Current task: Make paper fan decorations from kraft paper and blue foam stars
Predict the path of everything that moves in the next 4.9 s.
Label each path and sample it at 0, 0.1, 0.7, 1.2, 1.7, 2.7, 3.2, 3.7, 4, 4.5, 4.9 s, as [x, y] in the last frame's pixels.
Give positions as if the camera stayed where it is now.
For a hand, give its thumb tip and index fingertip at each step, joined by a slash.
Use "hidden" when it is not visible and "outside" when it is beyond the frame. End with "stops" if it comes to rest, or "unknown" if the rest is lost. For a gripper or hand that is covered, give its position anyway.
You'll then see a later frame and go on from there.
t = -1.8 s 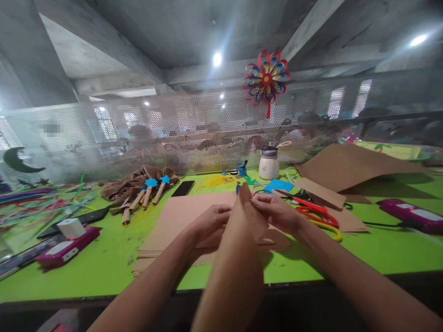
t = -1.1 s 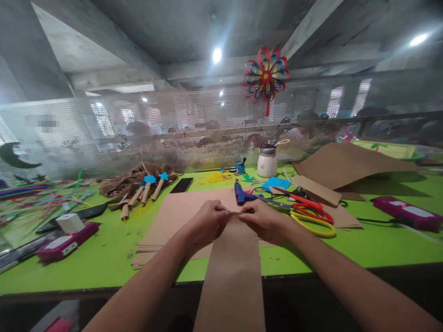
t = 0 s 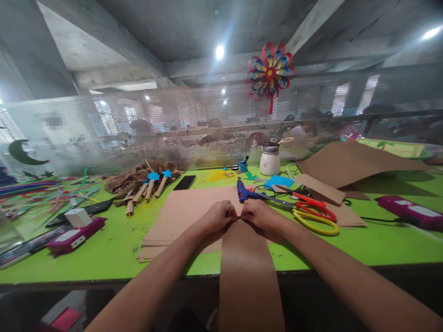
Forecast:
long kraft paper strip: [248, 274] [251, 275] [251, 273] [251, 271] [253, 269] [246, 257] [249, 262] [252, 270] stops
left hand: [236, 218]/[236, 220] [234, 217]/[235, 221] [232, 221]/[233, 224] [231, 220]/[230, 222] [230, 228]/[231, 226] [238, 214]/[231, 223] [241, 218]/[239, 226] [245, 220]/[236, 229] [244, 220]/[236, 229] [239, 222]/[229, 230] [238, 223]/[232, 229]
right hand: [244, 216]/[243, 221] [246, 215]/[246, 221] [249, 217]/[252, 222] [255, 220]/[256, 221] [254, 221]/[254, 223] [251, 215]/[244, 210] [244, 217]/[254, 226] [245, 219]/[247, 224] [246, 220]/[250, 227] [248, 220]/[252, 225] [253, 219]/[253, 224]

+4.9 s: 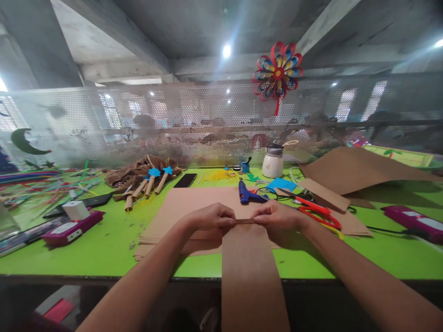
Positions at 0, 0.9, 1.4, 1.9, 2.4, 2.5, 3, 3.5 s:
long kraft paper strip: [251, 276] [268, 267] [253, 271] [256, 279] [253, 282] [253, 283] [252, 282] [252, 279]
left hand: [239, 225]/[232, 231] [243, 222]/[240, 228] [241, 210]/[241, 216] [237, 222]/[237, 223] [237, 223]/[236, 225] [234, 224]/[236, 226] [225, 230]/[234, 228] [235, 227]/[235, 230]
right hand: [255, 222]/[254, 227] [257, 230]/[244, 218] [252, 218]/[253, 224] [245, 222]/[245, 224] [245, 224]/[245, 224] [246, 223]/[246, 225] [254, 223]/[252, 229] [256, 228]/[256, 231]

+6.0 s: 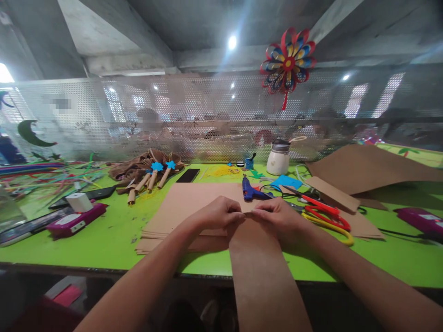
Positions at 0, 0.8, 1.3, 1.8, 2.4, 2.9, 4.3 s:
long kraft paper strip: [263, 273] [258, 275] [261, 273] [237, 265] [250, 277] [251, 284] [250, 282]
left hand: [244, 217]/[239, 226] [243, 216]/[234, 224] [237, 219]/[238, 222] [255, 229]/[261, 233] [246, 215]/[246, 220] [244, 220]/[243, 222] [227, 223]/[235, 223]
right hand: [254, 215]/[256, 223] [256, 213]/[264, 222] [264, 202]/[257, 207] [263, 219]/[260, 219] [249, 215]/[249, 221] [247, 221]/[247, 222] [263, 224]/[265, 226]

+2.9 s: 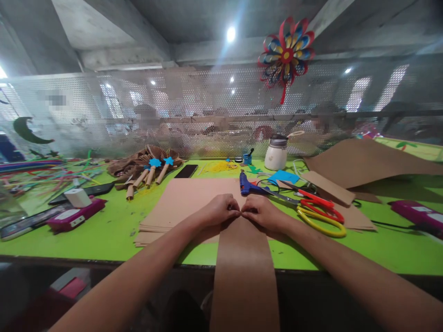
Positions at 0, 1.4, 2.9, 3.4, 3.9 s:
long kraft paper strip: [245, 274] [244, 272] [255, 261] stops
left hand: [239, 213]/[239, 216] [223, 217]/[231, 217] [240, 207]/[235, 220] [242, 207]/[237, 218] [243, 210]/[240, 218]
right hand: [243, 214]/[243, 216] [258, 218]/[260, 220] [254, 206]/[253, 214] [249, 205]/[245, 203] [249, 205]/[253, 211]

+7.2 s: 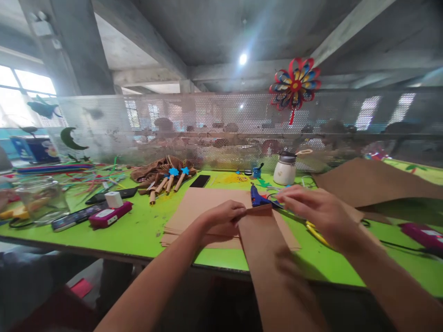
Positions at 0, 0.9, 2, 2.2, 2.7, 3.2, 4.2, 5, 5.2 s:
long kraft paper strip: [274, 267] [277, 263] [239, 259] [262, 266] [261, 277] [266, 280] [266, 284] [290, 273] [290, 272]
left hand: [248, 212]/[240, 222] [248, 210]/[246, 218] [258, 218]/[259, 224] [243, 195]/[246, 202] [249, 220]/[249, 222] [249, 222]/[249, 222] [237, 227]/[242, 225] [249, 214]/[244, 222] [254, 215]/[247, 225]
right hand: [290, 207]/[283, 207] [272, 199]/[264, 201] [269, 205]/[266, 207] [261, 215]/[262, 218] [256, 222]/[254, 224] [254, 222]/[253, 224] [265, 226]/[267, 227] [259, 212]/[259, 218] [260, 211]/[260, 217]

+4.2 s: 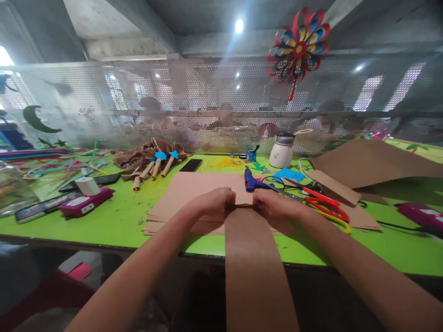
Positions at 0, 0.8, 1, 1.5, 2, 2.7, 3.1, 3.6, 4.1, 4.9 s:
long kraft paper strip: [255, 268] [281, 258] [281, 258] [261, 260] [248, 262] [250, 261] [252, 261] [257, 261] [250, 261] [265, 249]
left hand: [226, 212]/[232, 210] [239, 198]/[233, 208] [244, 199]/[237, 210] [245, 205]/[239, 212] [245, 204]/[235, 212] [246, 203]/[241, 209] [246, 204]/[242, 210] [242, 203]/[233, 212] [237, 205]/[232, 211] [239, 193]/[234, 199]
right hand: [257, 210]/[258, 211] [251, 196]/[251, 203] [251, 195]/[251, 201] [248, 197]/[250, 203] [248, 200]/[260, 211] [252, 205]/[259, 211] [248, 205]/[254, 213] [251, 204]/[259, 210] [256, 205]/[251, 211] [262, 187]/[255, 182]

